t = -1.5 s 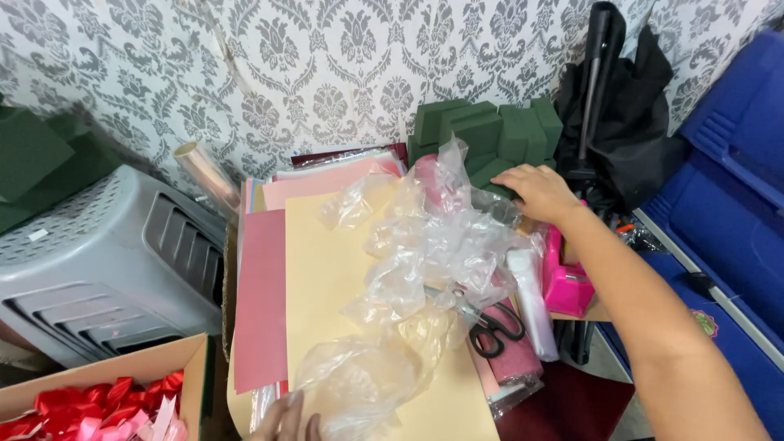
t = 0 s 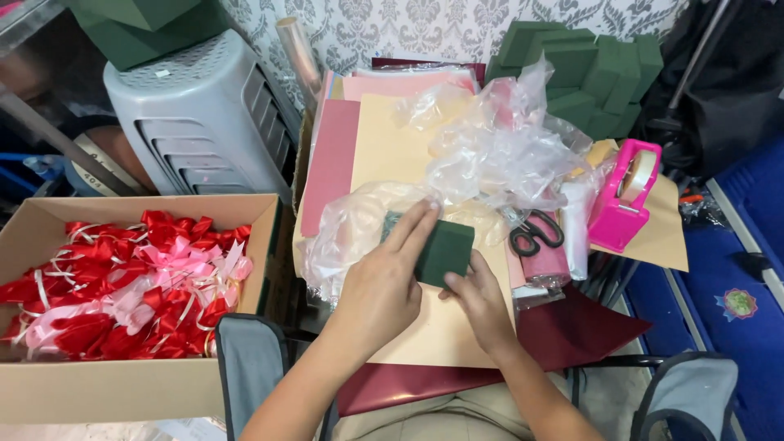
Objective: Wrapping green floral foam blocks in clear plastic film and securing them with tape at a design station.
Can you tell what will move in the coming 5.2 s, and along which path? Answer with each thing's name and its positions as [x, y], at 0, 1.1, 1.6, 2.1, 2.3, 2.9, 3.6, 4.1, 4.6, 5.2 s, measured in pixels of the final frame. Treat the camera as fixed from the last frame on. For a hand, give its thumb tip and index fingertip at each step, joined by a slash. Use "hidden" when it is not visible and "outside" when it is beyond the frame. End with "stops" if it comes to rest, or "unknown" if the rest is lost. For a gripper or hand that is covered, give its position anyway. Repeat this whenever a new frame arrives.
green floral foam block: [441, 251] [455, 217] [421, 223] [426, 232] [418, 232] [317, 248] [359, 241] [374, 214] [383, 204] [449, 248]
clear plastic bag: [349, 239] [456, 213] [424, 231] [441, 246] [435, 254] [349, 251] [381, 251] [374, 216] [386, 220] [453, 236]
left hand: [402, 284]/[436, 208] [422, 293]/[429, 290] [488, 289]/[473, 249] [492, 387]/[495, 354] [405, 339]/[353, 287] [332, 249]/[338, 235] [374, 251]/[374, 236] [386, 228]/[367, 202] [418, 231]/[412, 234] [450, 272]/[458, 260]
right hand: [448, 274]/[450, 251] [481, 254]/[462, 244] [474, 269]/[484, 245] [441, 279]/[461, 258] [437, 278]/[448, 256] [743, 317]/[743, 297] [448, 303]/[453, 244] [457, 255]/[461, 209] [463, 249]/[471, 214] [457, 229]/[437, 203]

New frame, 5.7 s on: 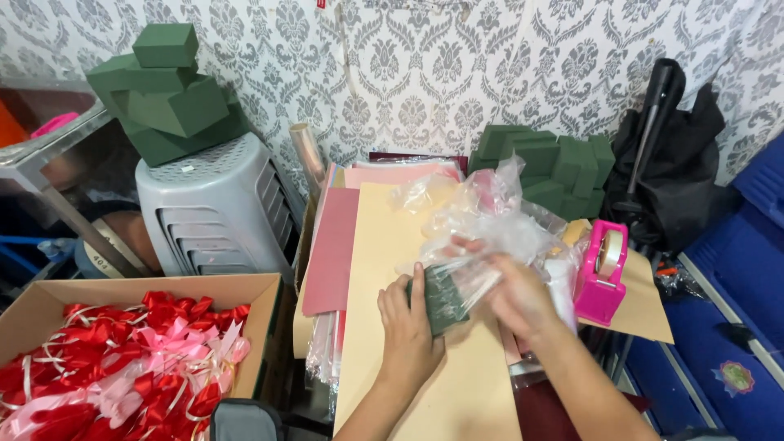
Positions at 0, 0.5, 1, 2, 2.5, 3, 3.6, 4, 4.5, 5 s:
green floral foam block: [439, 299] [441, 307] [448, 312] [438, 378] [437, 353] [440, 367] [414, 340] [428, 333] [473, 339] [531, 335]
clear plastic bag: [458, 284] [454, 299] [482, 303] [465, 364] [457, 338] [457, 344] [418, 341] [429, 333] [473, 339] [533, 337]
left hand: [430, 328]/[417, 267] [420, 312]/[423, 274] [430, 317]/[431, 278] [424, 321]/[435, 313] [457, 371]/[420, 325] [460, 424]/[417, 344] [416, 350]/[394, 319] [434, 342]/[407, 321] [475, 338]/[460, 301] [527, 320]/[512, 294]
right hand: [483, 256]/[470, 250] [462, 277]/[445, 270] [493, 326]/[467, 273] [474, 337]/[429, 335] [442, 310]/[418, 308] [445, 302]/[422, 312] [439, 339]/[425, 324] [449, 373]/[442, 356] [485, 350]/[480, 335] [578, 327]/[575, 307]

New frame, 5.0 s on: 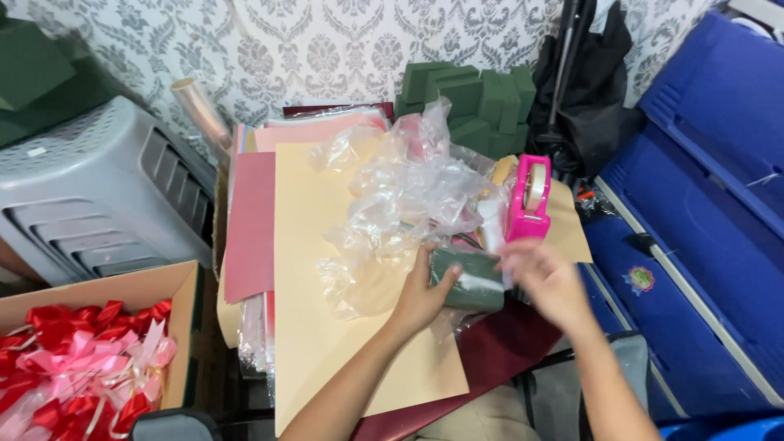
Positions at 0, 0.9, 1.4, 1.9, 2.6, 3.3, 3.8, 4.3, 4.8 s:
green floral foam block: [468, 281] [520, 285] [522, 287] [524, 285] [538, 269] [538, 303] [550, 355] [559, 347] [504, 264]
clear plastic bag: [470, 282] [520, 285] [522, 287] [524, 285] [538, 269] [538, 303] [553, 357] [562, 352] [509, 268]
strip of clear tape: hidden hidden hidden hidden hidden hidden [536, 227] [528, 254] [470, 335]
left hand: [462, 267]/[447, 243] [508, 267]/[494, 244] [513, 274]/[499, 248] [515, 274]/[500, 249] [523, 240]/[506, 226] [525, 272]/[519, 262] [531, 332]/[529, 311] [539, 335]/[541, 301] [482, 253]/[472, 220]
right hand: [510, 264]/[507, 246] [526, 205]/[544, 211] [537, 186]/[540, 207] [527, 200]/[537, 205] [529, 319]/[521, 318] [560, 266]/[566, 256] [531, 229]/[532, 241] [532, 251]/[534, 261] [452, 340]/[467, 360]

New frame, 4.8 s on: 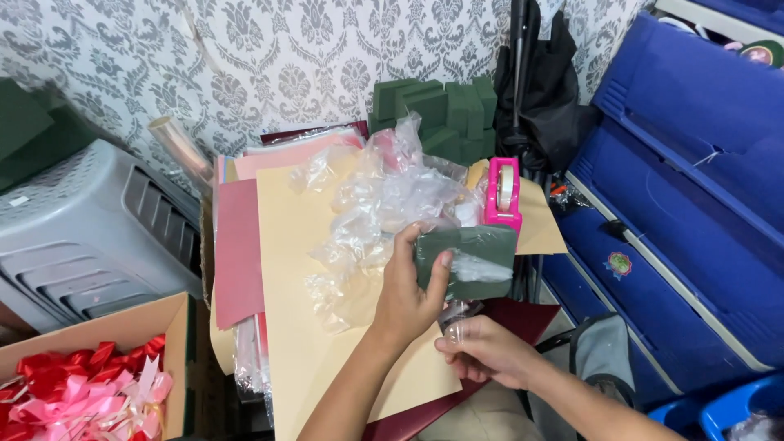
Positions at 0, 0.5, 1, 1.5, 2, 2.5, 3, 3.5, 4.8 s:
green floral foam block: [467, 262] [447, 254] [439, 263] [415, 296] [423, 318] [406, 317] [432, 306] [343, 122] [278, 139]
clear plastic bag: [472, 265] [453, 257] [445, 267] [418, 296] [423, 318] [408, 316] [435, 306] [346, 122] [278, 139]
strip of clear tape: [453, 334] [452, 325] [463, 308] hidden hidden hidden hidden hidden hidden
left hand: [445, 254]/[434, 224] [425, 249]/[407, 223] [423, 259]/[403, 229] [405, 291]/[389, 266] [425, 328]/[416, 301] [386, 332]/[354, 289] [369, 343]/[345, 308] [352, 358]/[357, 348] [323, 321]/[317, 307]
right hand: [437, 341]/[452, 359] [441, 352]/[472, 331] [473, 312]/[480, 307] [424, 271]/[430, 265] [432, 285]/[432, 255] [444, 330]/[436, 303] [469, 319]/[464, 299] [396, 148]/[385, 147] [425, 224]/[421, 228]

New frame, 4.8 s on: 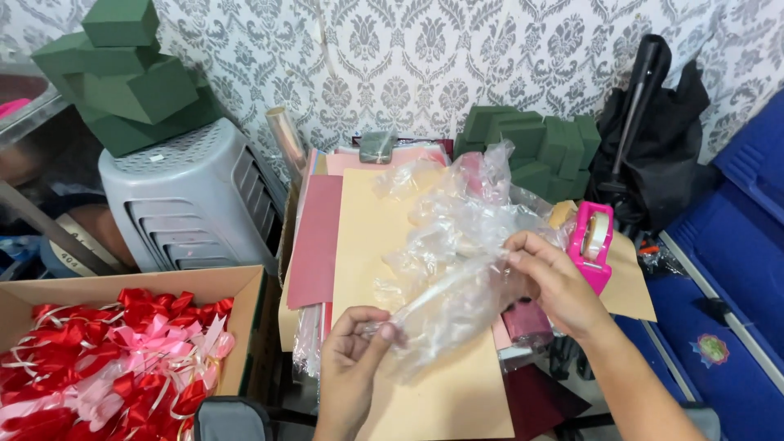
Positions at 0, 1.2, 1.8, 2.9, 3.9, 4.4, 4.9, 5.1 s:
clear plastic bag: [451, 306] [460, 336] [467, 360] [438, 346] [445, 350] [399, 353] [379, 360] [392, 362]
left hand: [393, 329]/[388, 313] [452, 352]/[433, 337] [450, 374]/[435, 382] [381, 356]/[398, 326] [416, 372]/[412, 330] [368, 352]/[353, 318] [344, 348]/[334, 322] [355, 348]/[360, 336]
right hand: [509, 257]/[505, 260] [453, 364]/[461, 351] [498, 343]/[493, 336] [488, 395]/[457, 350] [465, 382]/[460, 343] [601, 401]/[594, 358] [555, 280]/[529, 276] [556, 195]/[547, 184]

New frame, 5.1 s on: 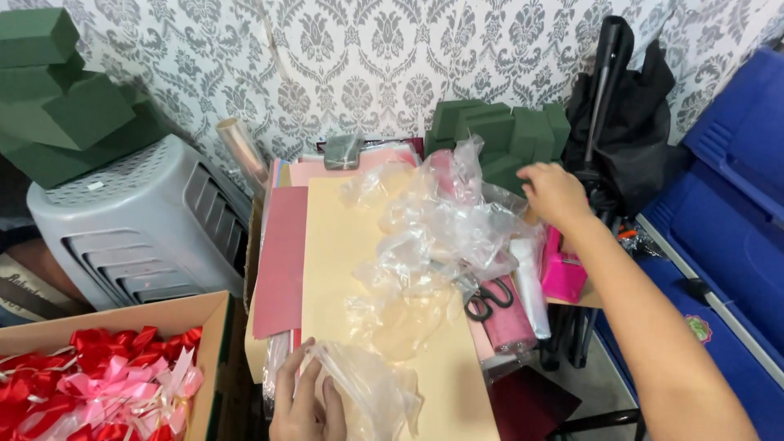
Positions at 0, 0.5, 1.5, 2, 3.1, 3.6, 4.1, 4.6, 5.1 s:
clear plastic bag: [365, 390] [357, 381] [339, 308] [401, 306] [487, 284] [470, 299] [483, 297] [460, 319] [459, 321]
green floral foam block: hidden [503, 176] [605, 266] [510, 326] [476, 283] [462, 296] [478, 289] [448, 303] [438, 301]
left hand: [324, 379]/[328, 365] [342, 399]/[327, 360] [306, 337]/[323, 263] [421, 317]/[432, 262] [580, 406]/[565, 377] [453, 350]/[440, 330] [524, 407]/[501, 361] [568, 391]/[595, 353] [431, 338]/[364, 299]
right hand: [527, 189]/[517, 178] [512, 193]/[488, 159] [627, 294]/[610, 272] [519, 362]/[533, 322] [498, 348]/[493, 324] [484, 333]/[473, 322] [488, 336]/[497, 303] [479, 392]/[490, 340] [447, 340]/[455, 297]

